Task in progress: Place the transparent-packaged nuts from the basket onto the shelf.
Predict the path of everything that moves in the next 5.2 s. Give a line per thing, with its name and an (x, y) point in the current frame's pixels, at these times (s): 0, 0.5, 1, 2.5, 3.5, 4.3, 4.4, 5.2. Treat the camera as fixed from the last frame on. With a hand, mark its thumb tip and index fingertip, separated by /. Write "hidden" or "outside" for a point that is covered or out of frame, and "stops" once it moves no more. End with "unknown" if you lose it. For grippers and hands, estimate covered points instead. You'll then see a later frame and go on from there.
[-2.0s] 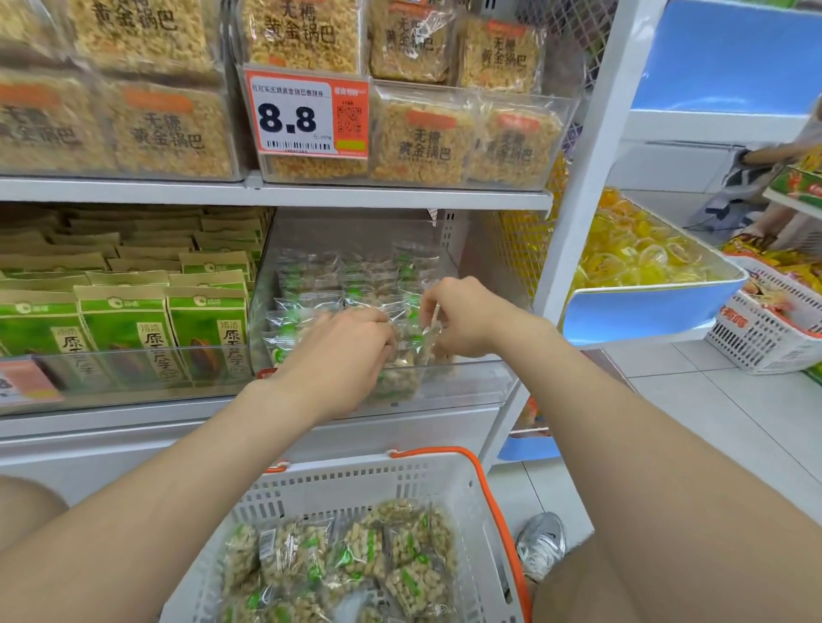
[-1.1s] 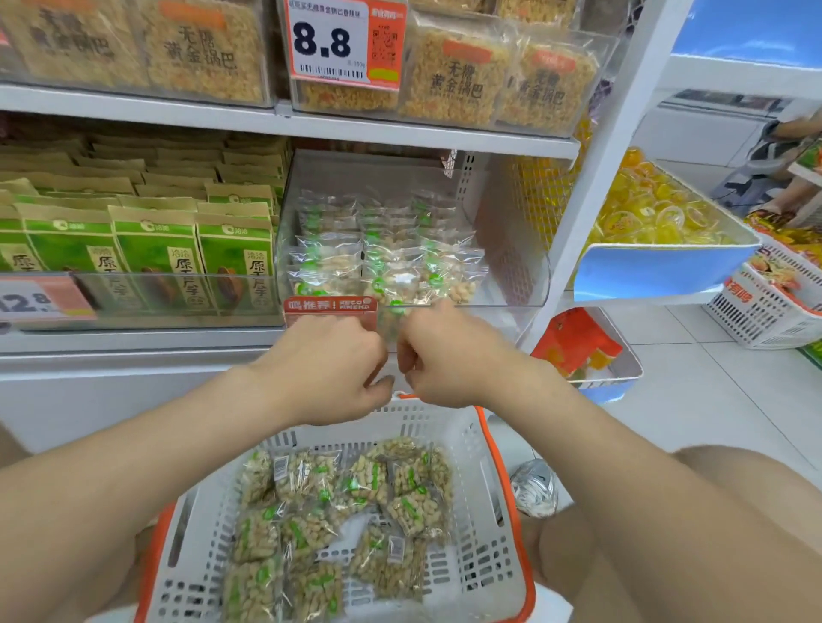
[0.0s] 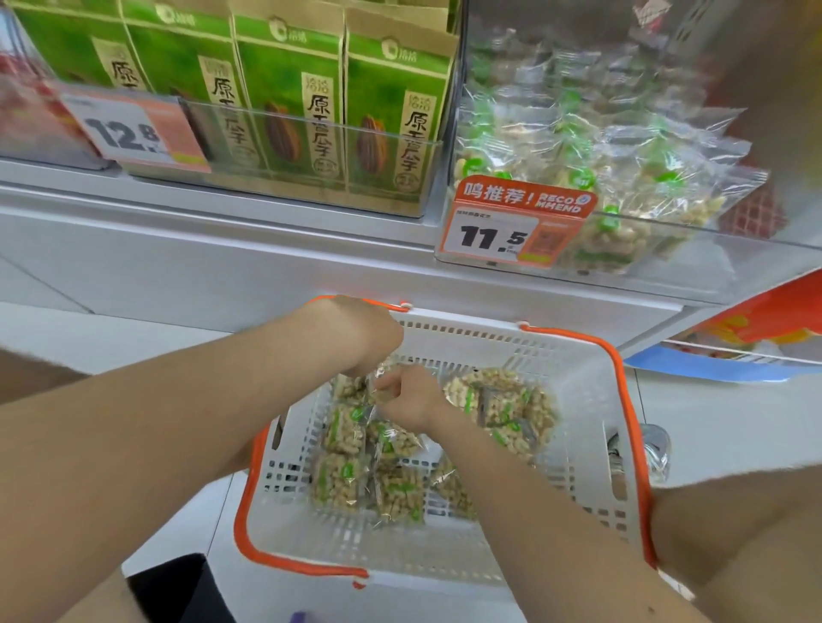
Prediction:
clear nut packet with green label: (385, 383) (428, 371) (656, 312) (718, 173) (706, 188) stops
left hand: (347, 342)/(356, 355) (408, 389)/(423, 326) (637, 350)/(636, 291) (660, 182)/(655, 189) (649, 185)/(658, 179) (682, 247)/(654, 111) (685, 241)/(648, 112) (588, 236)/(576, 163)
right hand: (397, 409)/(389, 397) (429, 325)/(440, 347) (645, 285)/(693, 205) (739, 178)/(719, 129) (746, 192)/(691, 178) (748, 110)/(767, 99) (688, 121)/(716, 95) (673, 232)/(652, 213)

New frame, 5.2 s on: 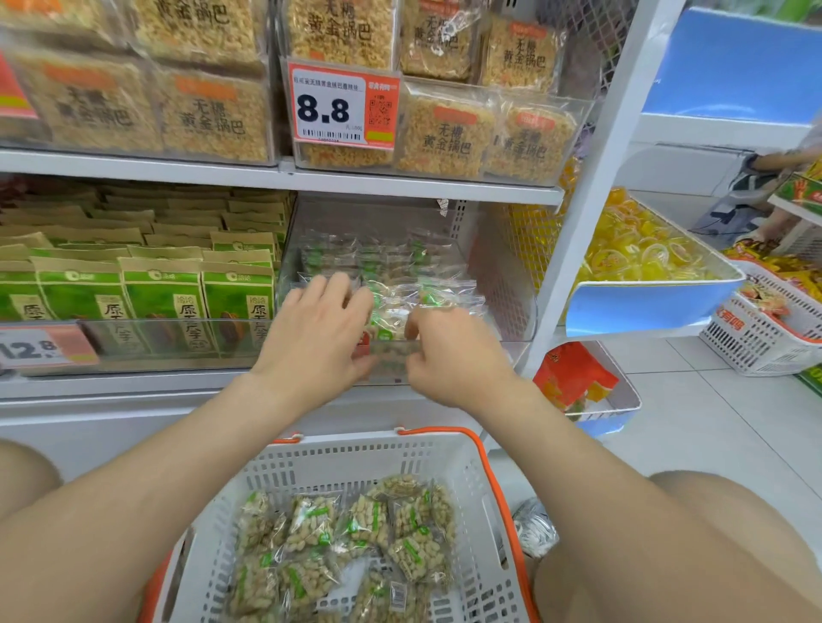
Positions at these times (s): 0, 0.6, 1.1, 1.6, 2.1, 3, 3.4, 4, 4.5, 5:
clear nut packet with green label: (256, 581) (256, 581) (256, 581) (256, 581) (255, 570) (370, 364) (443, 267) (458, 240) (451, 245) (450, 255)
left hand: (378, 363)/(356, 323) (303, 380)/(340, 345) (290, 497)/(304, 493) (212, 507)/(251, 501) (200, 510)/(247, 490) (359, 364)/(352, 351) (421, 304)/(396, 266) (432, 255)/(419, 261) (432, 260)/(431, 264) (430, 261)/(429, 263)
right hand: (423, 352)/(415, 342) (436, 366)/(420, 358) (376, 489)/(366, 483) (282, 605)/(271, 591) (287, 569)/(280, 562) (406, 368)/(436, 328) (452, 282)/(472, 265) (488, 253)/(481, 228) (477, 252)/(458, 216) (479, 242)/(457, 236)

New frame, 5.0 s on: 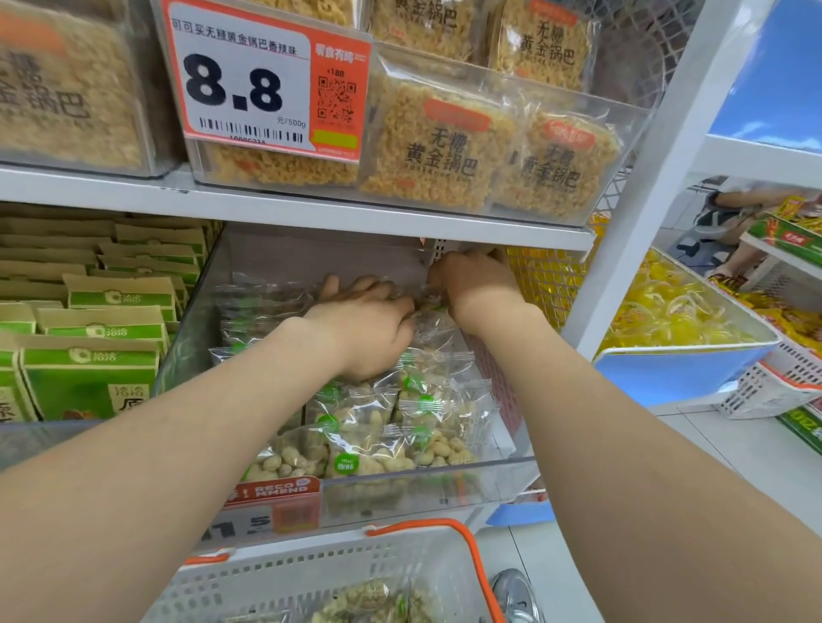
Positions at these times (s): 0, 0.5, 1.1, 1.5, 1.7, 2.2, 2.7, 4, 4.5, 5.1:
clear nut packet with green label: (434, 303) (438, 314) (440, 325) (440, 325) (440, 325) hidden hidden hidden hidden hidden
clear nut packet with green label: outside outside outside outside outside outside outside (428, 429) (478, 300) (447, 290)
left hand: (409, 313)/(406, 312) (411, 314)/(394, 312) (418, 323)/(413, 312) (427, 555)/(392, 573) outside outside outside (452, 498)/(441, 370) (409, 351)/(395, 332) (419, 344)/(412, 327)
right hand: (471, 287)/(442, 277) (453, 302)/(449, 298) (483, 326)/(464, 307) (447, 515)/(449, 501) outside outside outside (437, 479)/(437, 402) (522, 323)/(520, 277) (490, 298)/(471, 265)

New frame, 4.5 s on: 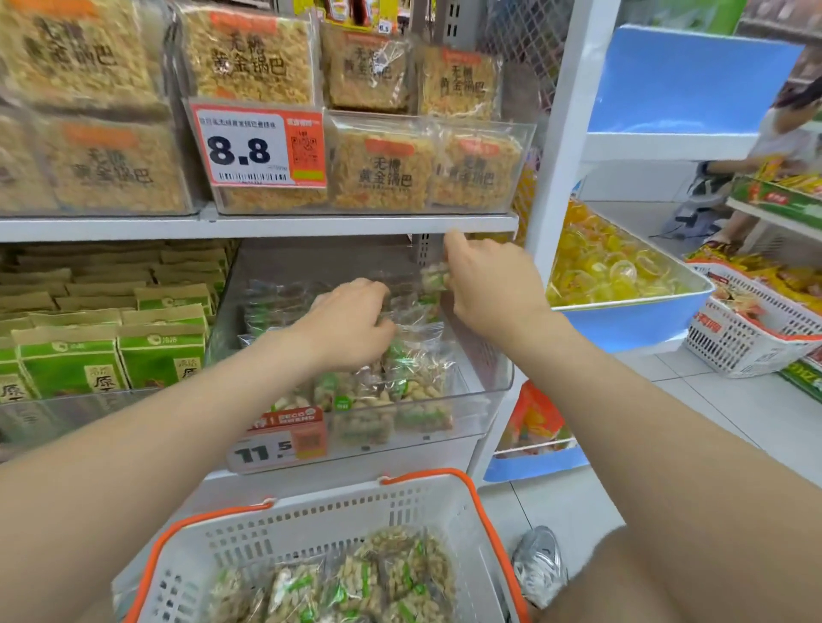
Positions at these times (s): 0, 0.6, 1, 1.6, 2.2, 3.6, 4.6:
clear nut packet with green label: (437, 279) (416, 274) (419, 281) (415, 295) (418, 295) hidden (424, 309)
left hand: (383, 320)/(375, 309) (397, 319)/(394, 308) (402, 320)/(396, 314) (397, 320)/(399, 314) (401, 312)/(398, 305) outside outside
right hand: (469, 292)/(461, 256) (450, 277)/(434, 253) (451, 288)/(438, 251) (438, 294)/(420, 291) (455, 299)/(442, 285) (434, 526)/(421, 521) (420, 513)/(410, 522)

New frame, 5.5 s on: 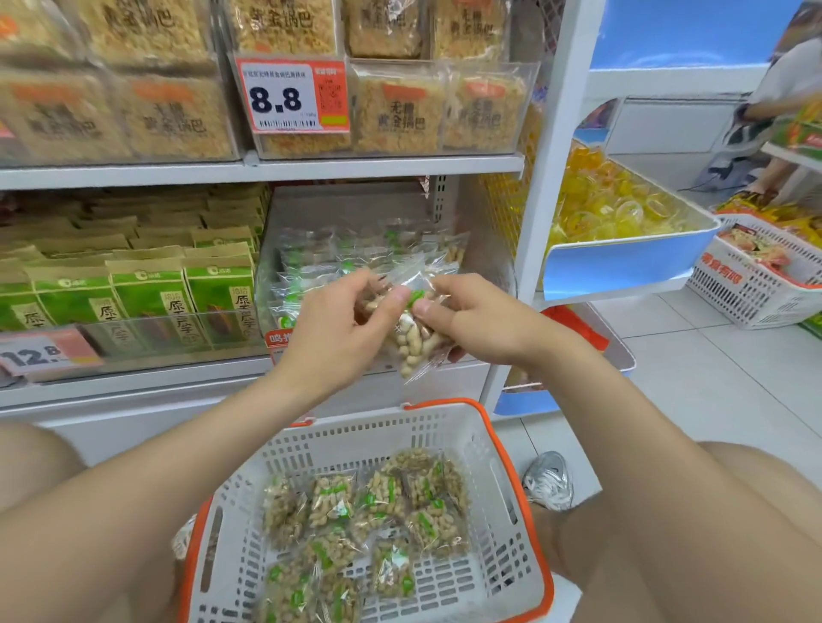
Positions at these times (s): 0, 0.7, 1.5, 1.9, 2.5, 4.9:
clear nut packet with green label: (414, 324) (463, 222) (439, 235) (439, 249) (436, 253) (440, 245)
clear nut packet with green label: (285, 593) hidden hidden hidden hidden (262, 540)
left hand: (406, 287)/(389, 306) (405, 249)/(409, 226) (414, 263)/(410, 268) (419, 265)/(419, 270) (421, 265)/(413, 276) (217, 477)/(225, 479)
right hand: (413, 305)/(419, 320) (485, 224)/(476, 197) (465, 229)/(437, 204) (471, 248)/(448, 248) (472, 248)/(450, 258) (293, 536)/(278, 537)

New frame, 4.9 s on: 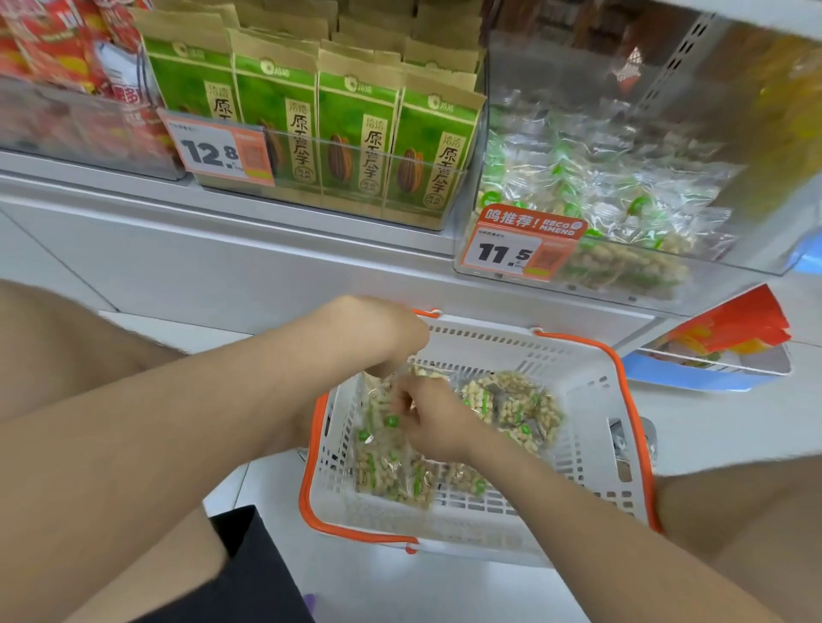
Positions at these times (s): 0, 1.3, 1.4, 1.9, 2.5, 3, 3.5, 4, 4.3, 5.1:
clear nut packet with green label: (385, 414) (727, 117) (756, 106) (759, 131) (712, 175) (696, 196) (694, 196) stops
left hand: (368, 344)/(375, 349) (648, 181)/(625, 166) (661, 178)/(631, 177) (703, 193)/(658, 210) (697, 200)/(662, 216) (701, 211)/(667, 202) (709, 220)/(668, 197) (662, 269)/(614, 269) (560, 345)/(530, 332) (478, 354)/(472, 361)
right hand: (418, 422)/(406, 418) (734, 125)/(741, 84) (770, 116)/(769, 75) (772, 127)/(772, 84) (736, 169)/(713, 141) (709, 207)/(681, 198) (727, 194)/(702, 183) (710, 286)/(680, 307) (577, 380)/(561, 380) (531, 391)/(519, 379)

